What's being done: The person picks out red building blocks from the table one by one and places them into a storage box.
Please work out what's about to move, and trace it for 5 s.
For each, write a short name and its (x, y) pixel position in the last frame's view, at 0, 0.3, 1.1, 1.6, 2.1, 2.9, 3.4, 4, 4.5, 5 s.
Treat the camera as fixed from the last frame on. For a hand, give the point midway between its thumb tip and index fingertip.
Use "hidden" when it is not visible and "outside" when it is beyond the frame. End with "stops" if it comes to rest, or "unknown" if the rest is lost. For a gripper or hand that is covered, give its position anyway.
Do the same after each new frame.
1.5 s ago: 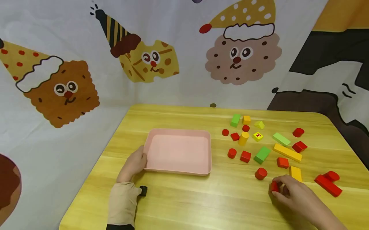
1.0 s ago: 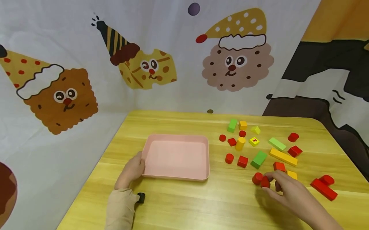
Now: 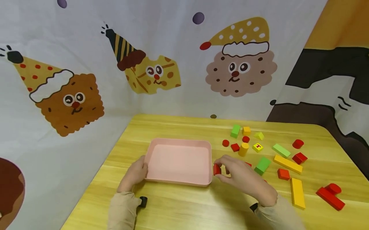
red triangular block: (217, 169) (209, 168) (201, 173) stops
right hand: (215, 172) (208, 171) (201, 178) (200, 177) (201, 177) (211, 171) (215, 172) (245, 170) (253, 165) (258, 175)

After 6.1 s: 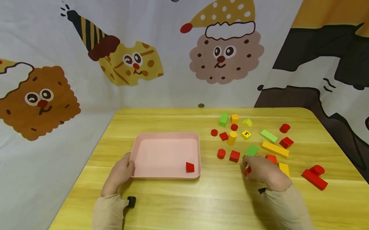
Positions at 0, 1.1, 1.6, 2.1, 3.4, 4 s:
red cylinder block: (248, 171) (247, 168) (244, 166) (235, 161) (213, 150) (203, 150)
right hand: (247, 174) (248, 172) (244, 168) (235, 163) (212, 151) (203, 152)

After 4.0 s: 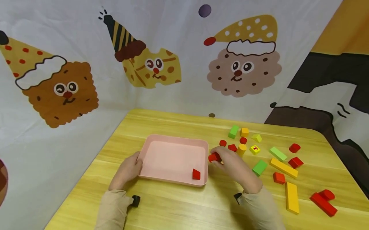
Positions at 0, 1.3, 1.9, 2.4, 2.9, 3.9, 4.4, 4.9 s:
red cylinder block: (214, 158) (201, 162) stops
right hand: (213, 159) (200, 163) (198, 166) (198, 166) (200, 164) (223, 156) (229, 162) (229, 165)

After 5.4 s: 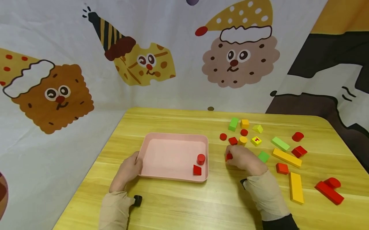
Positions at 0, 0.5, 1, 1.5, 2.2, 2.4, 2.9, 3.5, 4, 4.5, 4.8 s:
red cylinder block: (229, 157) (230, 156) (228, 155) (227, 151) (222, 146) (220, 146) (219, 146) (208, 146) (201, 146) (199, 147) (198, 148)
right hand: (228, 161) (229, 159) (227, 156) (225, 151) (220, 147) (219, 147) (217, 148) (207, 148) (199, 148) (197, 148) (196, 150)

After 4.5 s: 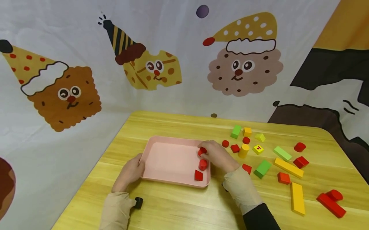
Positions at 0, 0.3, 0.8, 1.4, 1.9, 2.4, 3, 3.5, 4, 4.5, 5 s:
right hand: (201, 153) (199, 154) (200, 155) (203, 153) (210, 154) (224, 155) (235, 158) (244, 162) (249, 167) (245, 170) (244, 170)

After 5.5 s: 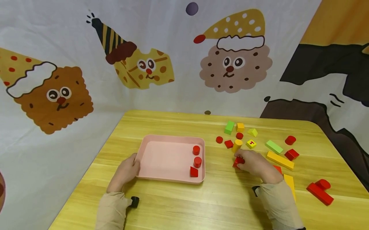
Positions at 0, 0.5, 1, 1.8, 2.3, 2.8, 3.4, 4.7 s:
red cube block: (238, 163) (236, 159) (226, 156) (206, 153) (195, 155) (185, 161) (181, 165) (177, 170)
right hand: (237, 163) (235, 158) (226, 155) (208, 154) (196, 157) (187, 163) (182, 166) (178, 172)

